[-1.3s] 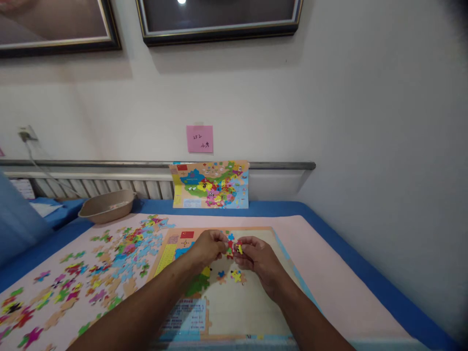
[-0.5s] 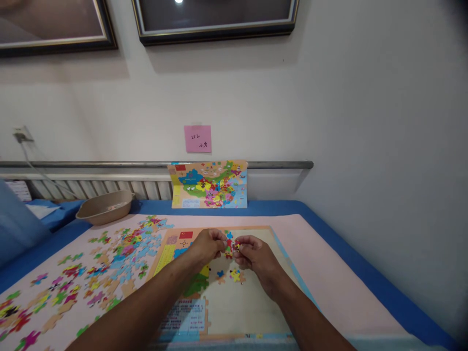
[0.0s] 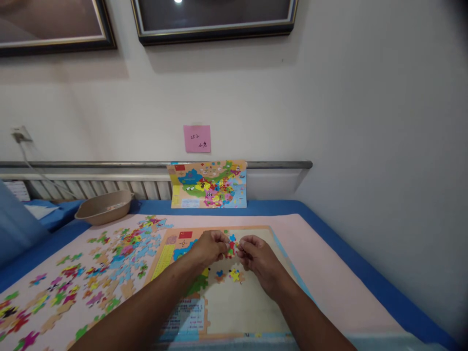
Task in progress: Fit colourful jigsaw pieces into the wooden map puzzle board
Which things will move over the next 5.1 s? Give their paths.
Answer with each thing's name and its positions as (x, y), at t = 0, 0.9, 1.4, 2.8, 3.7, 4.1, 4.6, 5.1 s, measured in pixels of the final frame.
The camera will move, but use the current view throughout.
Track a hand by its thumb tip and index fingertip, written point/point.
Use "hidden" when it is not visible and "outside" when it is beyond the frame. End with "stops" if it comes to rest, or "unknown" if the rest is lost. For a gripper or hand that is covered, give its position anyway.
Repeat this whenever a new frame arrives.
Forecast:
left hand: (230, 247)/(228, 245) (236, 240)/(225, 245) stops
right hand: (239, 243)/(242, 243) (235, 252)/(237, 255) (234, 251)/(237, 255) (235, 250)/(238, 254) (234, 250)/(237, 253) (233, 247)/(235, 253) (234, 249)/(236, 254) (232, 246)/(231, 251)

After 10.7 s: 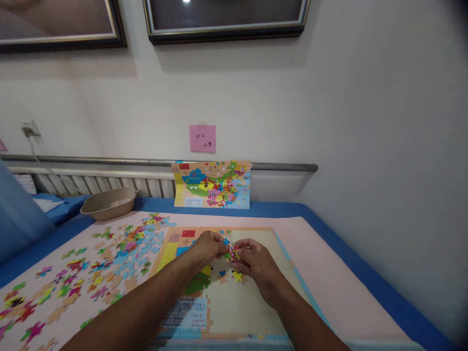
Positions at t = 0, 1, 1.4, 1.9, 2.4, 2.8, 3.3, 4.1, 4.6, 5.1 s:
right hand: (235, 251)/(237, 245) (233, 254)/(237, 247) (233, 254)/(238, 247) (233, 255)/(239, 248) (233, 256)/(234, 257) (232, 256)/(234, 258) (233, 255)/(235, 259) (235, 255)/(237, 259) (235, 249)/(235, 252) (235, 245)/(234, 249)

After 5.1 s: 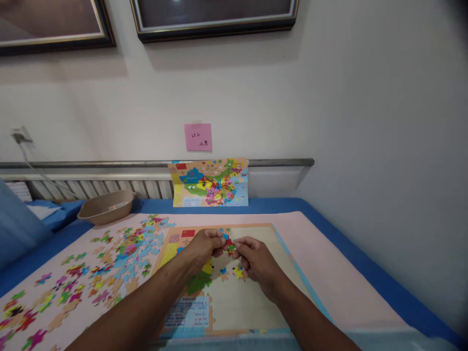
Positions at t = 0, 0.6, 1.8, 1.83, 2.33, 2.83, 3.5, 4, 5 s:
red and yellow jigsaw piece: (233, 245) (233, 239) (235, 244) (235, 244) (237, 242) (252, 236) (260, 230) (244, 242) (247, 249)
multicoloured jigsaw piece: (227, 243) (226, 242) (230, 244) (230, 244) (232, 242) (248, 238) (257, 231) (238, 239) (231, 246)
left hand: (229, 240)/(224, 244) (225, 239)/(229, 236) (234, 246)/(230, 239) (234, 246)/(230, 239) (234, 245)/(231, 237) (233, 255)/(238, 252) (248, 261)/(251, 263) (237, 239)/(239, 232) (228, 245)/(228, 243)
right hand: (234, 243)/(234, 247) (237, 240)/(235, 236) (237, 242)/(239, 241) (237, 242)/(239, 241) (238, 240)/(240, 239) (250, 232)/(253, 233) (259, 228)/(263, 229) (244, 240)/(246, 240) (242, 236)/(241, 235)

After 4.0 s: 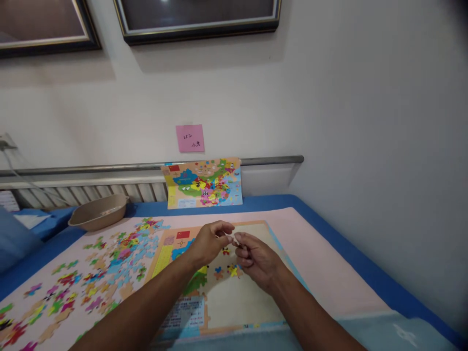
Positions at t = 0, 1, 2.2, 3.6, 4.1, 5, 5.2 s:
red and yellow jigsaw piece: (235, 240) (239, 246) (245, 240) (229, 247) (227, 245) (220, 251) (220, 248)
multicoloured jigsaw piece: (230, 237) (224, 245) (231, 239) (223, 244) (221, 244) (215, 247) (214, 248)
left hand: (229, 237)/(232, 230) (221, 243)/(221, 242) (223, 240)/(229, 239) (220, 247)/(221, 242) (220, 247)/(219, 241) (218, 250)/(214, 249) (217, 252)/(212, 251)
right hand: (235, 238)/(238, 238) (233, 233)/(234, 233) (241, 246)/(239, 229) (227, 247)/(229, 241) (227, 244)/(224, 237) (218, 261)/(215, 248) (218, 254)/(220, 245)

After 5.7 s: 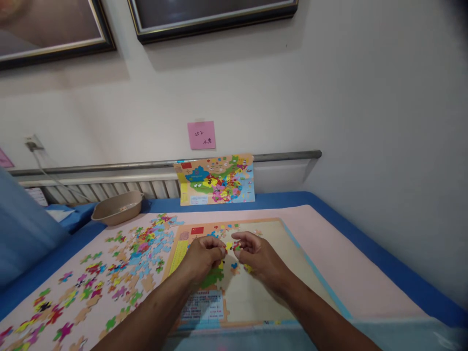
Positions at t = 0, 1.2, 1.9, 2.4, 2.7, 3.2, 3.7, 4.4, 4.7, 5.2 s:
red and yellow jigsaw piece: (239, 245) (224, 260) stops
multicoloured jigsaw piece: (225, 249) (215, 257) (216, 264) stops
left hand: (227, 251)/(225, 251) (221, 263)/(214, 252) (223, 270)/(217, 274) (223, 265)/(217, 274) stops
right hand: (234, 251)/(230, 240) (227, 264)/(224, 256) (224, 257)/(228, 255) (224, 255)/(228, 254) (224, 255)/(228, 254) (224, 255)/(228, 254) (223, 256)/(227, 255) (222, 254)/(225, 255) (223, 255)/(226, 255) (224, 260)/(222, 252)

